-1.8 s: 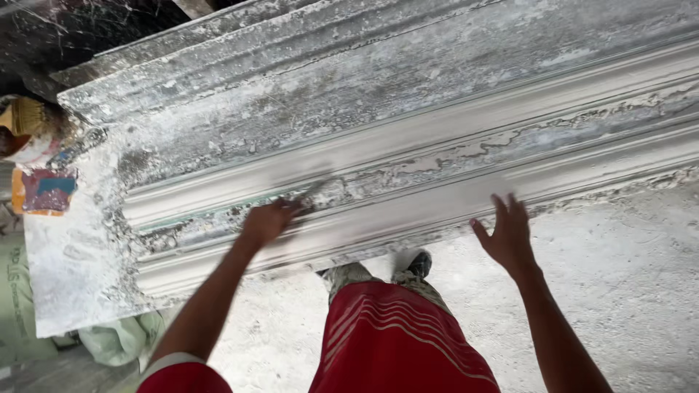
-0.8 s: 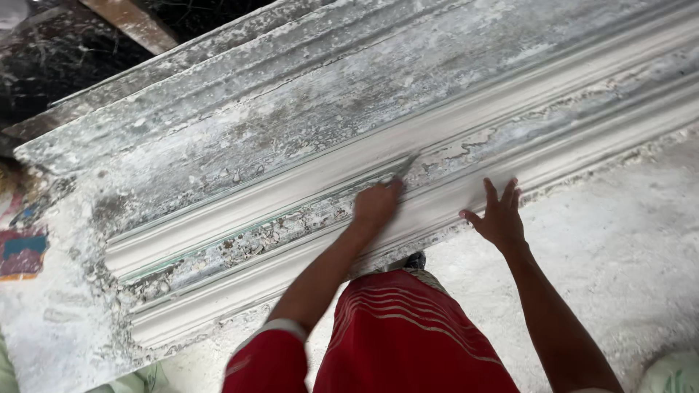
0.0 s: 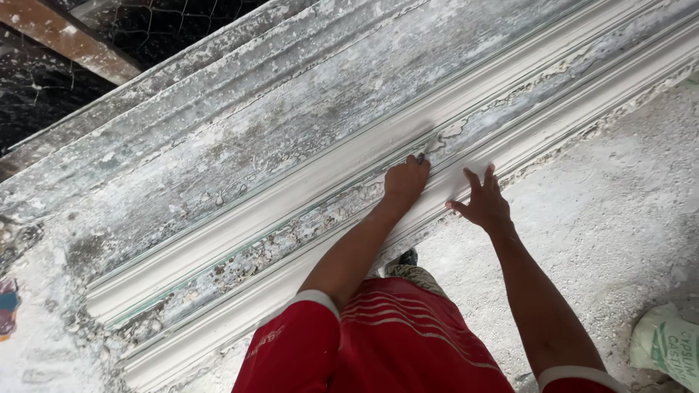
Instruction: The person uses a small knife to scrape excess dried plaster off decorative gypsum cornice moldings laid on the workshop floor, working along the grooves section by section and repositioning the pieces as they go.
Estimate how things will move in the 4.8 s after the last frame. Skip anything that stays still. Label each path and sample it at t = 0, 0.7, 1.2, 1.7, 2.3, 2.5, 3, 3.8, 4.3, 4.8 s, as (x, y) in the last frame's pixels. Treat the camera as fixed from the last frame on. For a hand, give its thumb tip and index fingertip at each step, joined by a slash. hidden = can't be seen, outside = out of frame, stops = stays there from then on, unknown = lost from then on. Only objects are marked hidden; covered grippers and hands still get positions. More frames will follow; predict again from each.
small metal scraper with purple handle: (423, 156) (423, 147) (472, 131) (352, 197) (342, 204) (341, 205) (366, 187) (459, 137) (402, 157) (482, 117)
left hand: (414, 175)/(417, 167) (421, 165)/(425, 157) (467, 155)/(466, 129) (339, 221)/(347, 202) (332, 217)/(338, 211) (341, 208)/(348, 205) (376, 191)/(380, 188) (449, 147)/(448, 152) (395, 183)/(402, 166) (470, 138)/(474, 125)
right hand: (445, 206)/(468, 166) (445, 205)/(466, 170) (541, 145)/(546, 119) (527, 145)/(542, 111) (532, 144)/(548, 110) (531, 145)/(549, 108) (532, 144)/(549, 109) (536, 145)/(552, 112) stops

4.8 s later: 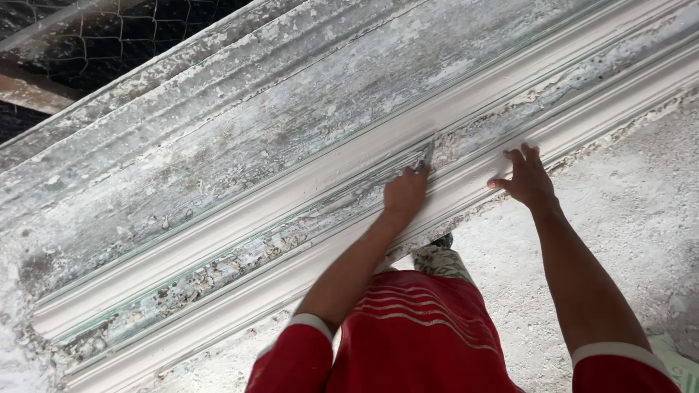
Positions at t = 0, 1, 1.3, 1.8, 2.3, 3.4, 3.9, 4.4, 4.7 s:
small metal scraper with purple handle: (425, 159) (411, 162) (497, 117) (507, 118) (470, 136) (593, 65) (622, 55) (641, 42) (659, 37)
left hand: (411, 180)/(418, 166) (423, 174)/(428, 155) (482, 138)/(484, 128) (497, 133)/(501, 121) (468, 150)/(477, 135) (585, 84)/(581, 78) (609, 77)/(603, 73) (629, 62)/(637, 51) (652, 56)/(654, 43)
right hand: (487, 185)/(506, 150) (564, 153)/(579, 119) (573, 142)/(592, 106) (580, 139)/(597, 107) (584, 138)/(600, 108) (688, 81)/outside (687, 80)/outside (690, 81)/outside (693, 79)/outside

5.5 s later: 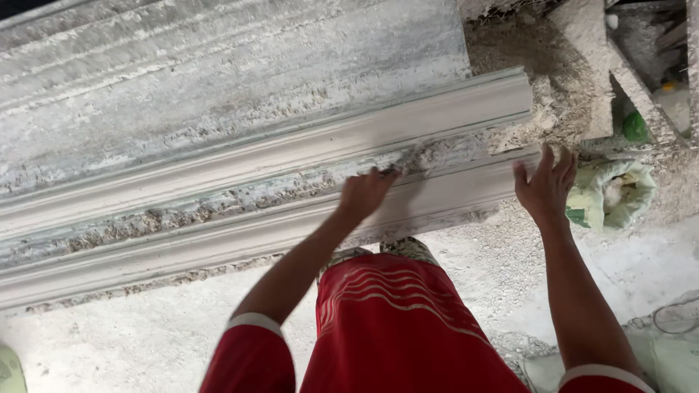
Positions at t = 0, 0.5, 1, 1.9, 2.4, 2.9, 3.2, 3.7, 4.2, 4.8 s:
small metal scraper with purple handle: (398, 165) (396, 164) (433, 155) (467, 152) (502, 34) (403, 55) (469, 49) (408, 67) (427, 57) (452, 44)
left hand: (381, 181)/(391, 168) (397, 177)/(393, 174) (439, 167)/(445, 156) (475, 171)/(480, 159) (484, 63)/(499, 39) (390, 73)/(413, 59) (452, 54)/(454, 60) (407, 67)/(410, 76) (462, 52)/(463, 53) (451, 31)/(451, 29)
right hand: (516, 166)/(548, 144) (547, 144)/(557, 136) (542, 150)/(555, 140) (536, 154)/(548, 143) (537, 153)/(548, 143) (535, 158)/(544, 145) stops

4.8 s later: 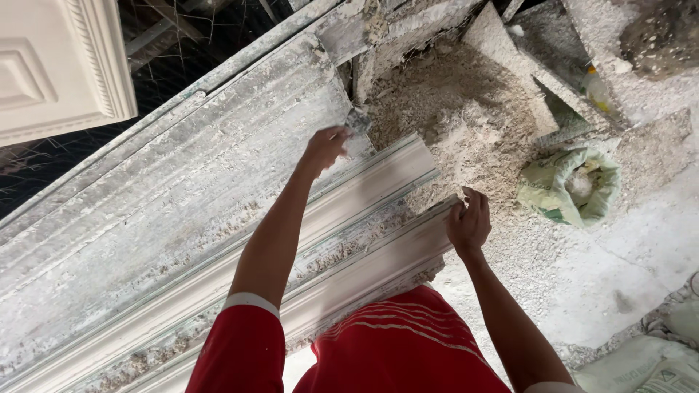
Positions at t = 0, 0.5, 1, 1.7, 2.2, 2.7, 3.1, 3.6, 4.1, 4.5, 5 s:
small metal scraper with purple handle: (348, 130) (356, 116) (313, 165) (305, 354) outside outside outside outside outside outside outside
left hand: (341, 123)/(344, 118) (337, 137)/(344, 121) (306, 199)/(311, 173) (315, 374)/(299, 356) outside outside outside outside outside outside outside
right hand: (463, 203)/(465, 188) (463, 200)/(465, 188) (463, 198)/(464, 186) (420, 216)/(419, 200) (284, 370)/(289, 363) outside outside outside outside outside outside

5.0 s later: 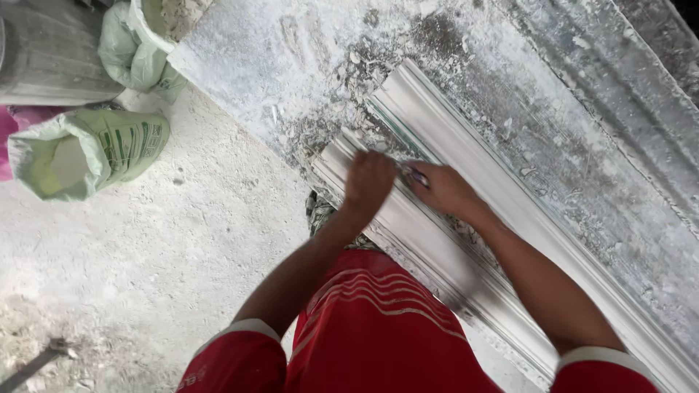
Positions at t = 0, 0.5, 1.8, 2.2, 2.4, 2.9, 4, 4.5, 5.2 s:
small metal scraper with purple handle: (406, 170) (391, 165) (381, 170) (485, 260) (445, 225) (552, 320) (601, 366) (590, 369) outside
left hand: (383, 179)/(383, 173) (365, 159)/(365, 158) (371, 173)/(388, 171) (480, 257)/(476, 251) (441, 231)/(445, 223) (550, 324)/(549, 317) (599, 362)/(601, 360) (586, 371)/(587, 363) outside
right hand: (415, 184)/(407, 169) (390, 177)/(389, 160) (458, 292)/(502, 322) (457, 295)/(498, 327) (447, 294)/(488, 325) (464, 336)/(495, 334) outside outside outside

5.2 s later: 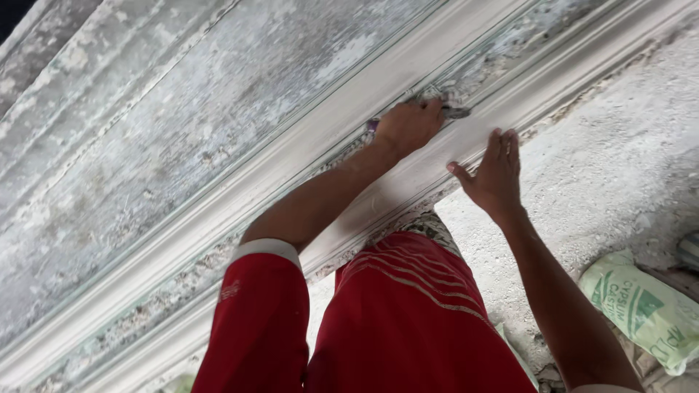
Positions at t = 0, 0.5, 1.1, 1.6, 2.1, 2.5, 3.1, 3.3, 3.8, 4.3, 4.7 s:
small metal scraper with purple handle: (439, 114) (444, 109) (504, 56) (399, 128) (408, 131) (485, 77) (467, 97) (587, 7) (544, 31) (576, 11) outside
left hand: (430, 121)/(423, 113) (430, 123)/(436, 111) (495, 67)/(492, 53) (402, 141)/(389, 131) (424, 128)/(424, 115) (466, 87)/(464, 86) (455, 108)/(461, 91) (549, 27)/(555, 21) (520, 48)/(523, 34) (563, 15)/outside outside
right hand: (448, 168)/(499, 132) (447, 170)/(494, 134) (614, 69)/(658, 20) (586, 71)/(658, 13) (592, 65)/(664, 7) (598, 64)/(667, 7) (590, 69)/(659, 13) (594, 65)/(662, 9) (588, 67)/(658, 11) outside outside

